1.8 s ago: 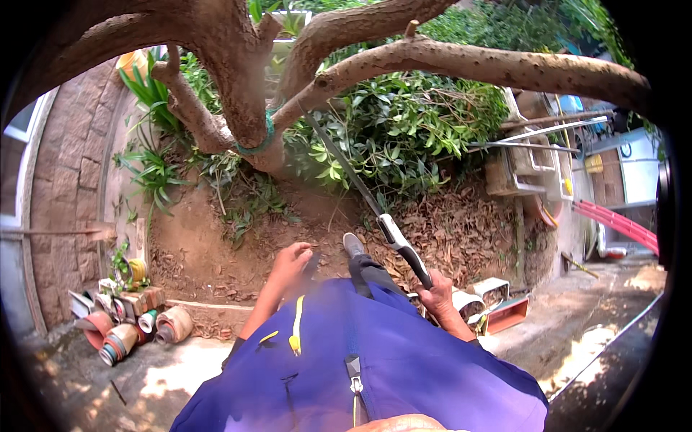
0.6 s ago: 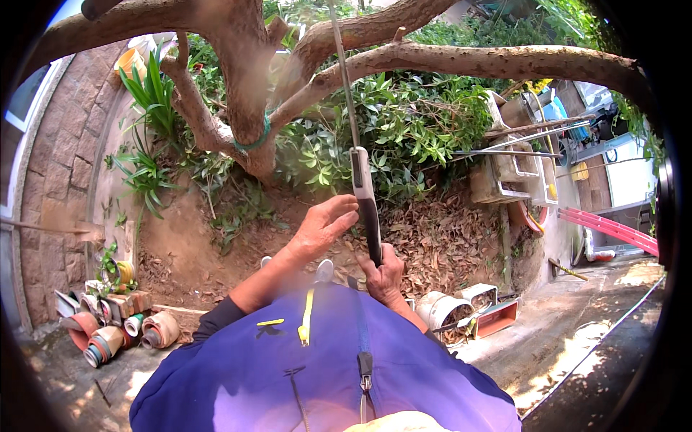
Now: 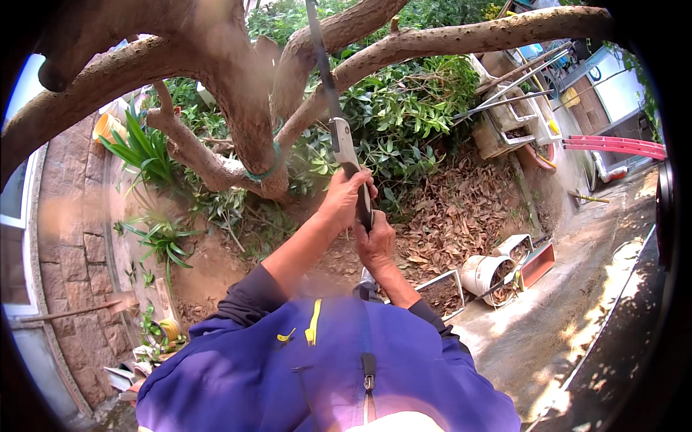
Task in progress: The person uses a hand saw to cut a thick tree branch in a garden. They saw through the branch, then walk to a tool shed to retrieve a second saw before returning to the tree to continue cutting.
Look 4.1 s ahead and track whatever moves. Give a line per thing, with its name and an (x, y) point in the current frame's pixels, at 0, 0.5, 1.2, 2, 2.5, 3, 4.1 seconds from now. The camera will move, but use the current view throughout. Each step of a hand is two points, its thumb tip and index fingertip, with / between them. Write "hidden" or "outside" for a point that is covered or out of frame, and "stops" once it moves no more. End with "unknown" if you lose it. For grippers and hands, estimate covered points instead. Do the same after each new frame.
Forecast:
hand saw with grey and black handle: (338, 124) (340, 136) (346, 154) (334, 111) (332, 109) (336, 112) (348, 163)
left hand: (368, 170)/(366, 173) (379, 177)/(372, 186) (383, 189)/(379, 195) (373, 151)/(371, 163) (372, 150)/(366, 158) (374, 151)/(371, 161) (382, 197)/(377, 202)
right hand: (357, 221)/(368, 217) (359, 230)/(376, 230) (368, 238)/(384, 238) (362, 207)/(378, 207) (361, 208)/(377, 207) (363, 209)/(379, 207) (367, 238)/(380, 236)

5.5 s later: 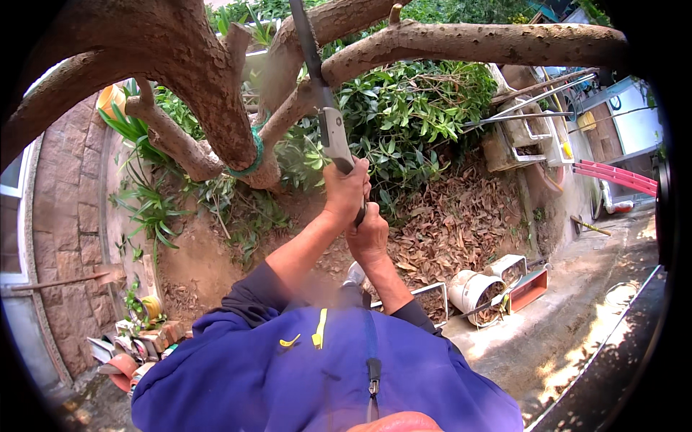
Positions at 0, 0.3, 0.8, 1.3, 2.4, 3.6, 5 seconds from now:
hand saw with grey and black handle: (329, 112) (340, 159) (343, 170) (342, 156) (323, 109) (325, 121) (324, 115)
left hand: (365, 159)/(361, 169) (371, 202)/(365, 207) (371, 210)/(366, 216) (373, 200)/(367, 205) (342, 113)/(326, 123) (347, 126)/(329, 138) (349, 128)/(333, 142)
right hand: (351, 214)/(365, 214) (351, 244)/(366, 238) (354, 252)/(366, 248) (354, 242)/(366, 240) (354, 228)/(367, 223) (355, 231)/(367, 226) (355, 243)/(368, 236)

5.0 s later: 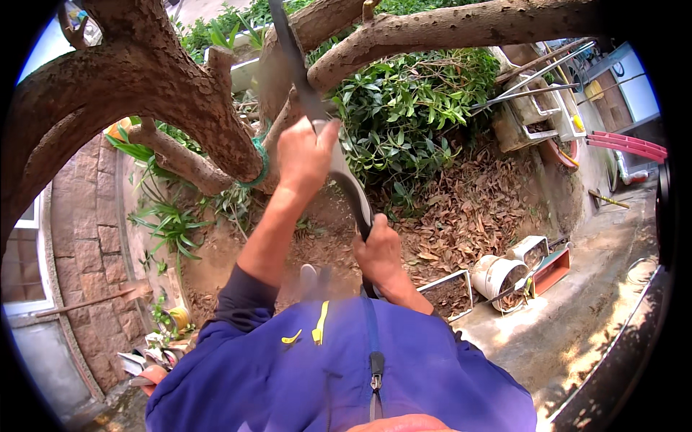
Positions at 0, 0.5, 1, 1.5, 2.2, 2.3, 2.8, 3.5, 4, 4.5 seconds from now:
hand saw with grey and black handle: (319, 119) (329, 145) (333, 141) (345, 176) (317, 110) (318, 120) (318, 113) (345, 176) (342, 151) (332, 131)
left hand: (344, 131)/(331, 145) (351, 150)/(338, 163) (353, 146)/(340, 156) (363, 172)/(350, 177) (338, 116)/(330, 131) (341, 127)/(333, 140) (341, 118)/(331, 127) (363, 179)/(349, 181) (362, 161)/(350, 170) (354, 141)/(339, 149)
right hand: (367, 241)/(378, 233) (373, 246)/(384, 238) (374, 241)/(384, 232) (382, 258)/(391, 250) (367, 227)/(379, 219) (367, 232)/(380, 225) (365, 223)/(376, 216) (375, 259)/(386, 251) (377, 243)/(387, 237) (370, 229)/(380, 224)

